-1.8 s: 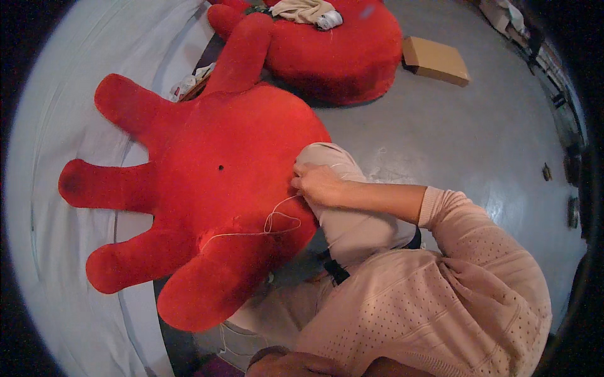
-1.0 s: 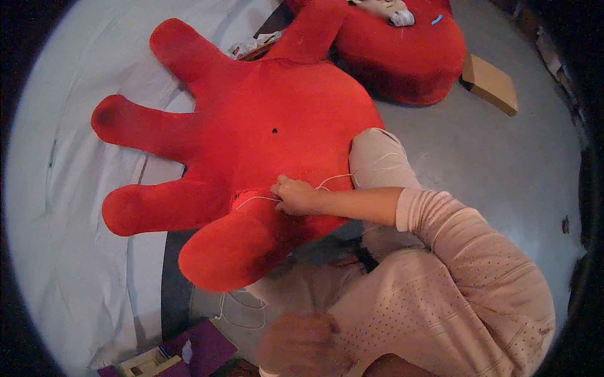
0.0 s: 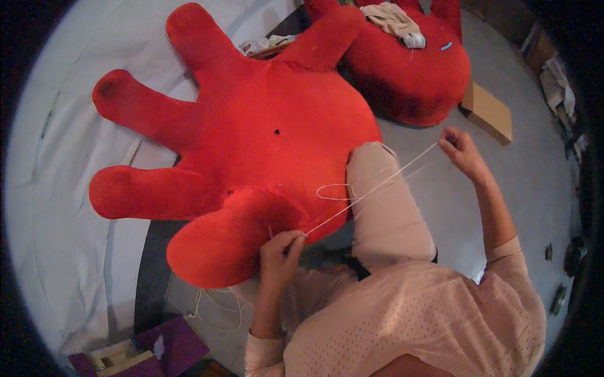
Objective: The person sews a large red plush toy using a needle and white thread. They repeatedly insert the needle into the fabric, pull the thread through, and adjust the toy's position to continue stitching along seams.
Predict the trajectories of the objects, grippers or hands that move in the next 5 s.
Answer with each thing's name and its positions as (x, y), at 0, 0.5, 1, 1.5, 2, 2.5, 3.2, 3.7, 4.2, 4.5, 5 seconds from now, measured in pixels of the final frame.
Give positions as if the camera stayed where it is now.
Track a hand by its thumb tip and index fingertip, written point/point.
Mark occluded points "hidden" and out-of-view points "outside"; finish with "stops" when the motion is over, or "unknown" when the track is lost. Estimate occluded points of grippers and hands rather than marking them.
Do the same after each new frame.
white thread: (363, 196) (374, 203) (336, 219) (345, 207) (341, 213) (352, 197) (353, 198) (352, 193) (355, 196) (356, 197) (356, 201)
left hand: (300, 238)/(299, 234) (330, 233)/(333, 230) (314, 221)/(330, 226) (317, 226)/(335, 234) (322, 235)/(329, 236) (328, 233)/(332, 229) (339, 260)/(336, 257) (332, 252)/(324, 249) (335, 255)/(327, 252) (333, 256)/(328, 254) (329, 285)/(331, 276)
right hand: (439, 142)/(445, 144) (355, 225)/(340, 204) (343, 217)/(345, 222) (354, 203)/(358, 210) (349, 213)/(351, 218) (338, 250)/(343, 251) (343, 252)/(350, 255) (341, 243)/(346, 246) (343, 245)/(348, 248) (343, 243)/(348, 247) (368, 199)/(371, 209)

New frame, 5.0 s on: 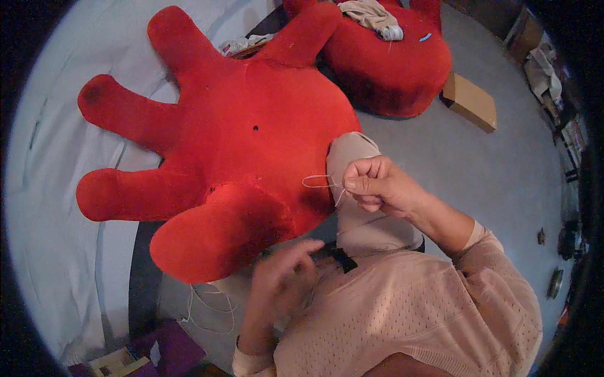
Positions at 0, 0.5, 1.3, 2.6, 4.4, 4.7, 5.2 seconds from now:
white thread: (332, 186) (331, 187) (326, 203) (371, 176) (409, 130) (377, 165) (346, 154)
left hand: (313, 273)/(314, 264) (303, 236)/(309, 223) (314, 241)/(319, 238) (308, 261)/(306, 254) (290, 270)/(290, 264) (282, 273)/(282, 268) (159, 250)/(164, 247)
right hand: (345, 182)/(349, 193) (346, 187)/(349, 198) (334, 203)/(340, 211) (328, 260)/(331, 258) (475, 61)/(473, 65) (521, 50)/(519, 49) (343, 123)/(342, 122)

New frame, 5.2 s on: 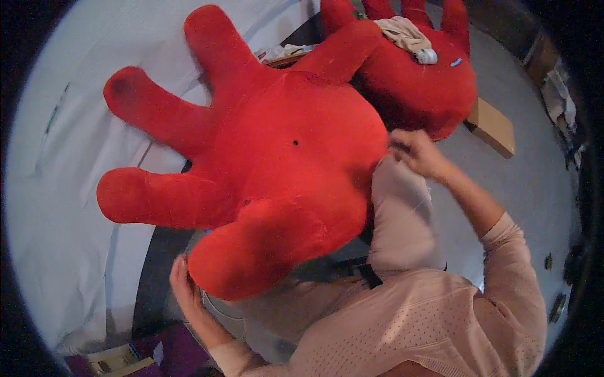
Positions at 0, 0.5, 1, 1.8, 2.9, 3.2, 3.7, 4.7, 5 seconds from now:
large red hand-shaped plush toy: (281, 153) (279, 161) (271, 179) (270, 177) (263, 186) stops
white thread: (391, 178) (353, 162) (308, 181) (312, 170) (303, 183) (300, 183) (301, 183) hidden hidden
sewing needle: hidden (286, 182) (270, 204) (269, 197) (267, 206) (265, 207) (266, 205) (263, 212) (263, 194)
left hand: (187, 258)/(192, 255) (259, 210)/(260, 209) (265, 221)/(264, 214) (266, 217)/(265, 215) (265, 219)/(269, 218) (265, 219)/(268, 218) (265, 219)/(268, 216) (264, 214)/(269, 213) (262, 214)/(268, 213)
right hand: (396, 148)/(395, 147) (292, 183)/(295, 186) (277, 199)/(275, 199) (276, 192)/(273, 190) (268, 202)/(269, 201) (269, 200)/(269, 200) (269, 198)/(269, 200) (272, 198)/(264, 199) (268, 215)/(263, 210)

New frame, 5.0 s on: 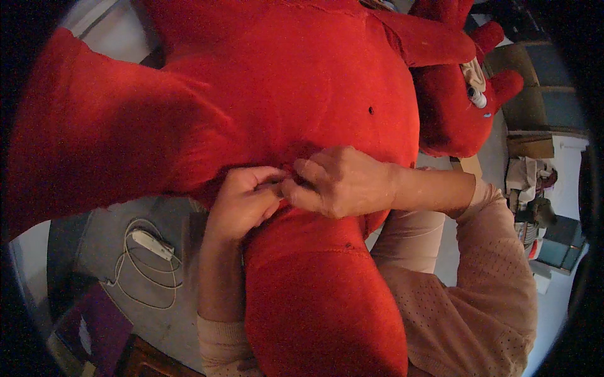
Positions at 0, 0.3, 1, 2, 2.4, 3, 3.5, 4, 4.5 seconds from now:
white thread: hidden hidden (372, 166) (329, 224) (329, 209) (333, 227) (329, 228) (329, 229) (323, 230)
sewing needle: (333, 168) (395, 145) (548, 96) hidden hidden (305, 183) (300, 186) stops
left hand: (284, 186)/(293, 186) (277, 186)/(287, 183) (296, 174)/(305, 170) (174, 237)/(165, 222) (204, 207)/(206, 196) (277, 194)/(275, 186) (274, 195)/(272, 188) (273, 196)/(273, 187) (272, 183)/(270, 198)
right hand: (307, 196)/(299, 183) (300, 205)/(294, 195) (552, 108)/(533, 105) (569, 178)/(571, 179) (510, 107)/(509, 105) (324, 186)/(322, 185) (317, 191)/(317, 188) (320, 194)/(320, 194) (311, 193)/(309, 186)

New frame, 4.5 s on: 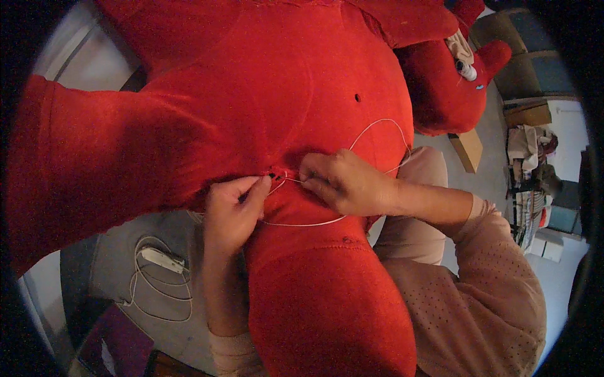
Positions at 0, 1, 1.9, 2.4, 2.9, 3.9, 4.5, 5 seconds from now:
white thread: (326, 222) (365, 130) (365, 131) (359, 136) (331, 217) (321, 221) (343, 146) (341, 147)
sewing needle: (293, 180) (293, 179) (280, 175) (263, 174) (289, 137) (290, 177) stops
left hand: (267, 180)/(268, 196) (274, 172)/(277, 177) (277, 180)/(282, 179) (271, 182)/(276, 185) (273, 173)/(281, 176) (274, 173)/(274, 171) stops
right hand: (309, 185)/(306, 179) (310, 185)/(309, 180) (296, 182)/(300, 172) (279, 175)/(276, 167) (296, 140)/(298, 148) (304, 191)/(305, 197) (300, 188)/(301, 186) (301, 185)/(302, 181)

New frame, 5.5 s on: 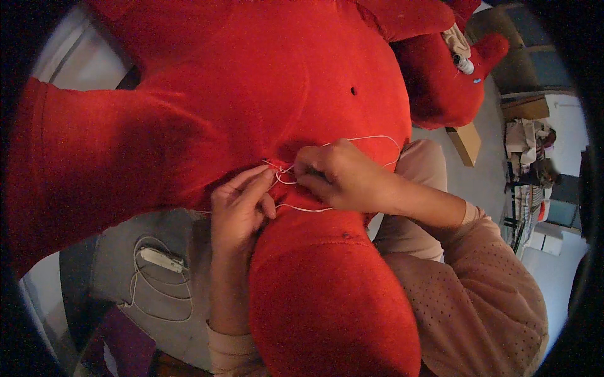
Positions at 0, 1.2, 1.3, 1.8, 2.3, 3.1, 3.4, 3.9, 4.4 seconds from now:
white thread: (311, 210) (320, 155) (315, 157) (304, 163) (304, 164) (307, 196) (311, 190) stops
right hand: (304, 179)/(302, 174) (337, 59)/(331, 63) (309, 124)/(302, 121) (316, 156)/(295, 148) (313, 158)/(298, 149) (304, 159)/(299, 150) (297, 166)/(293, 158) (297, 153)/(287, 151) (296, 144)/(292, 145)

